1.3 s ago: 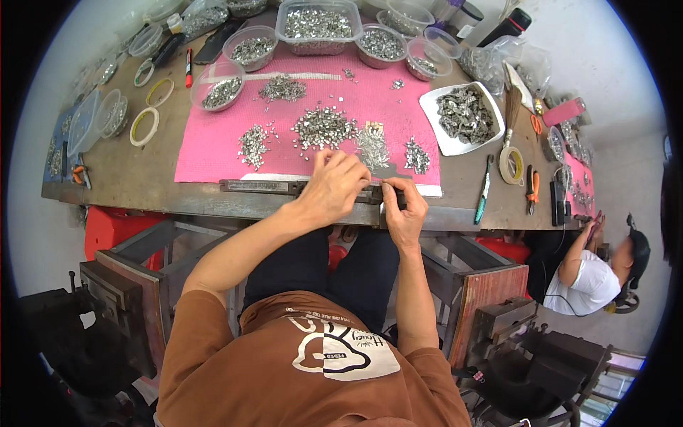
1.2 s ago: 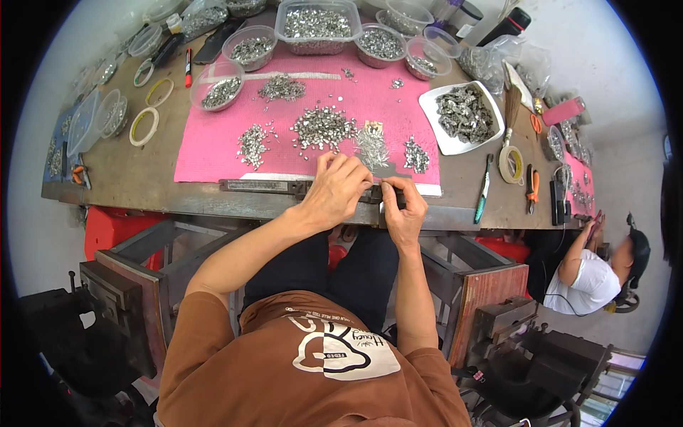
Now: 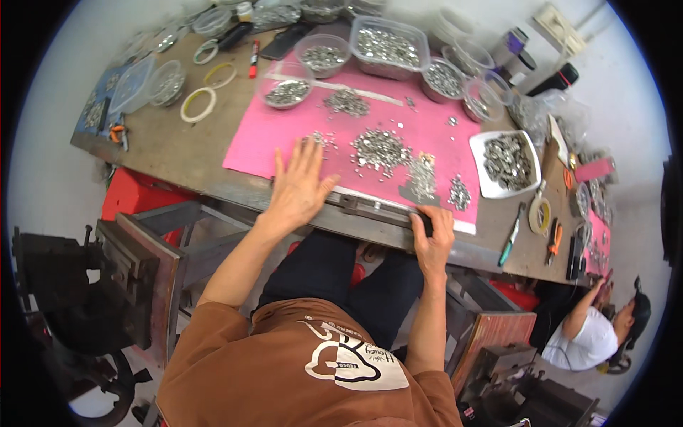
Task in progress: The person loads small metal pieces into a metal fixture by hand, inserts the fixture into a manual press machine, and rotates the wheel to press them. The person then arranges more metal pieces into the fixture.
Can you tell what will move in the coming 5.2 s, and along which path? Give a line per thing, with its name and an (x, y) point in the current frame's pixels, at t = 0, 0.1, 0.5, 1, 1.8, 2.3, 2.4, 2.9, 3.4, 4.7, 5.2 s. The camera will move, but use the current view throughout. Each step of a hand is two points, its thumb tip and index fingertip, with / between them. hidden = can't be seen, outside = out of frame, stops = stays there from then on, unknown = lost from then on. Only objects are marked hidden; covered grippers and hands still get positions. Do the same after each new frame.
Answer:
left hand: (334, 177)/(316, 144) (349, 187)/(329, 150) (330, 170)/(328, 161) (329, 164)/(329, 157) (377, 207)/(377, 203) (377, 204)/(377, 196) (357, 185)/(355, 180) (322, 163)/(323, 159) (356, 190)/(355, 185) (328, 151)/(329, 146) (326, 153)/(327, 148)
right hand: (414, 215)/(421, 209) (417, 216)/(422, 210) (406, 195)/(406, 189) (344, 172)/(348, 168) (395, 209)/(398, 205) (394, 213)/(393, 206) (393, 206)/(393, 200) (340, 166)/(341, 162) (398, 194)/(400, 191) (345, 148)/(340, 142) (354, 152)/(355, 148)

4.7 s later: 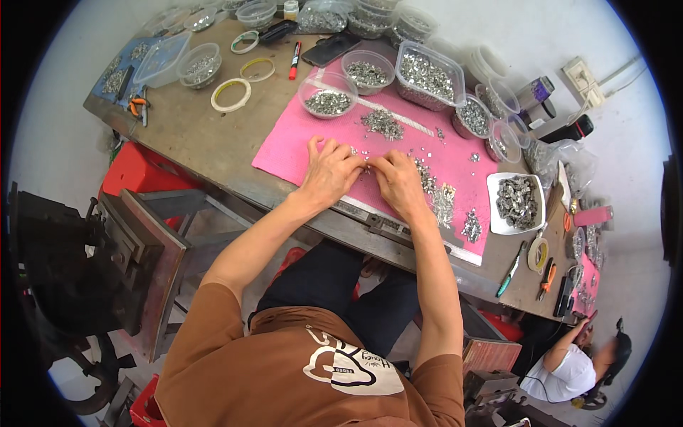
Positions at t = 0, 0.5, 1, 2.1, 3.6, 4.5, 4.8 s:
left hand: (358, 169)/(360, 164) (356, 170)/(357, 166) (412, 236)/(412, 230) (362, 156)/(366, 155) (344, 183)/(344, 180) (359, 199)/(361, 195) (394, 226)/(395, 221)
right hand: (375, 168)/(372, 162) (383, 173)/(385, 170) (421, 239)/(426, 236) (423, 240)/(429, 235) (370, 176)/(371, 171) (433, 235)/(437, 234) (422, 242)/(428, 240)

